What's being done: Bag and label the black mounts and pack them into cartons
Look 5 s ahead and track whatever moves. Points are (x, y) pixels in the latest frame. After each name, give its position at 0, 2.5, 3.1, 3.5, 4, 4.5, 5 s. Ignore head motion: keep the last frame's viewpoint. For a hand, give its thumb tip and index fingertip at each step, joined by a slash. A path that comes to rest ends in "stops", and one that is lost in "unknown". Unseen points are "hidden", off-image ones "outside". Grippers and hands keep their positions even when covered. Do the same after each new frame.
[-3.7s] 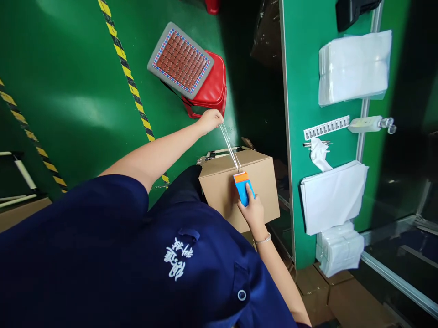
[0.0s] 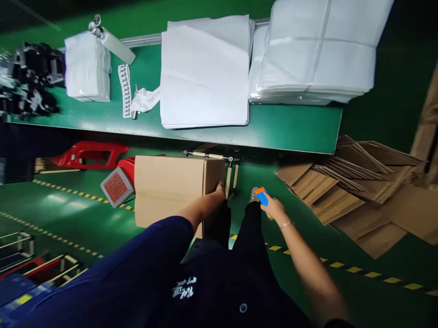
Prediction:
taped brown carton: (178, 193) (134, 233) (123, 210) (155, 197) (156, 194) (153, 198) (144, 207)
blue and orange tape dispenser: (263, 199) (199, 287) (123, 238) (117, 221) (109, 268) (137, 229) (222, 216)
left hand: (245, 193)/(242, 188) (182, 278)/(180, 273) (132, 185)/(127, 184) (147, 153)/(149, 148) (149, 158)/(150, 157) (147, 158)/(149, 158) (161, 188)/(168, 176)
right hand: (261, 205)/(265, 194) (190, 295)/(205, 282) (106, 250)/(120, 237) (102, 232)/(115, 218) (96, 276)/(114, 261) (130, 232)/(142, 226) (208, 234)/(225, 220)

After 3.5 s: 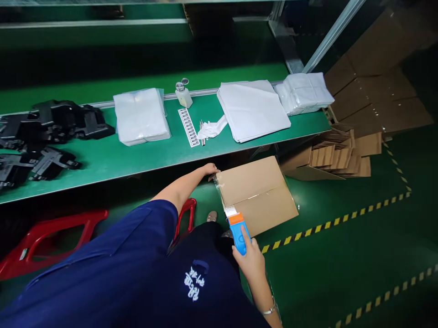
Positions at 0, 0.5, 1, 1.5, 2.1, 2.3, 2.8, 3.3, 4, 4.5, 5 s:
taped brown carton: (257, 196) (255, 194) (255, 197) (255, 205) (265, 189) (259, 192) (261, 194) (267, 198) (266, 195) (260, 196) (253, 194)
blue and orange tape dispenser: (240, 233) (253, 293) (236, 253) (318, 174) (304, 126) stops
left hand: (220, 172)/(216, 170) (227, 174)/(220, 176) (226, 174)/(220, 177) (256, 189)/(253, 179) (261, 187)/(253, 179) (261, 187)/(253, 178) (265, 171)/(260, 161) (273, 160)/(271, 160) (258, 176)/(255, 176) (234, 199)/(232, 195) (228, 191)/(219, 184)
right hand: (237, 248)/(242, 227) (250, 308)/(252, 281) (236, 255)/(239, 246) (325, 183)/(326, 170) (291, 166)/(290, 158) (274, 174)/(275, 172) (310, 211)/(300, 210) (294, 209)/(286, 205) (277, 160)/(267, 161) (249, 195)/(242, 185) (246, 198)/(241, 188)

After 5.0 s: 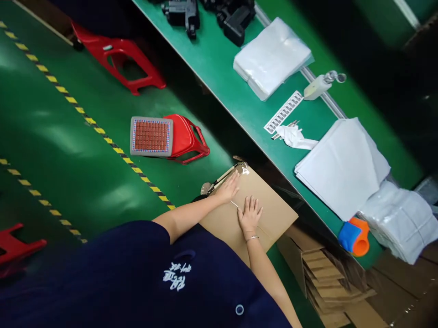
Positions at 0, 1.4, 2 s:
taped brown carton: (248, 215) (235, 209) (233, 208)
left hand: (238, 188)/(240, 175) (202, 211)/(206, 204) (215, 198)/(221, 192)
right hand: (240, 208)/(246, 198) (239, 166)/(241, 167) (241, 185)/(251, 174)

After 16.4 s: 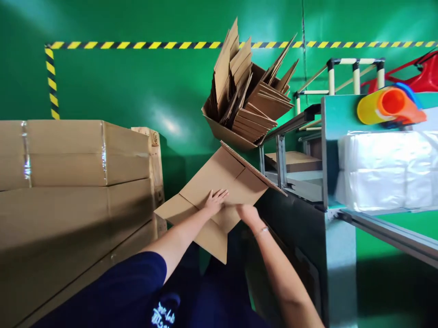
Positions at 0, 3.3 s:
blue and orange tape dispenser: (390, 105) (244, 193)
untaped folding brown carton: (219, 196) (211, 185)
left hand: (222, 204)/(230, 195) (193, 166)/(193, 162)
right hand: (243, 204)/(240, 196) (236, 181)/(229, 184)

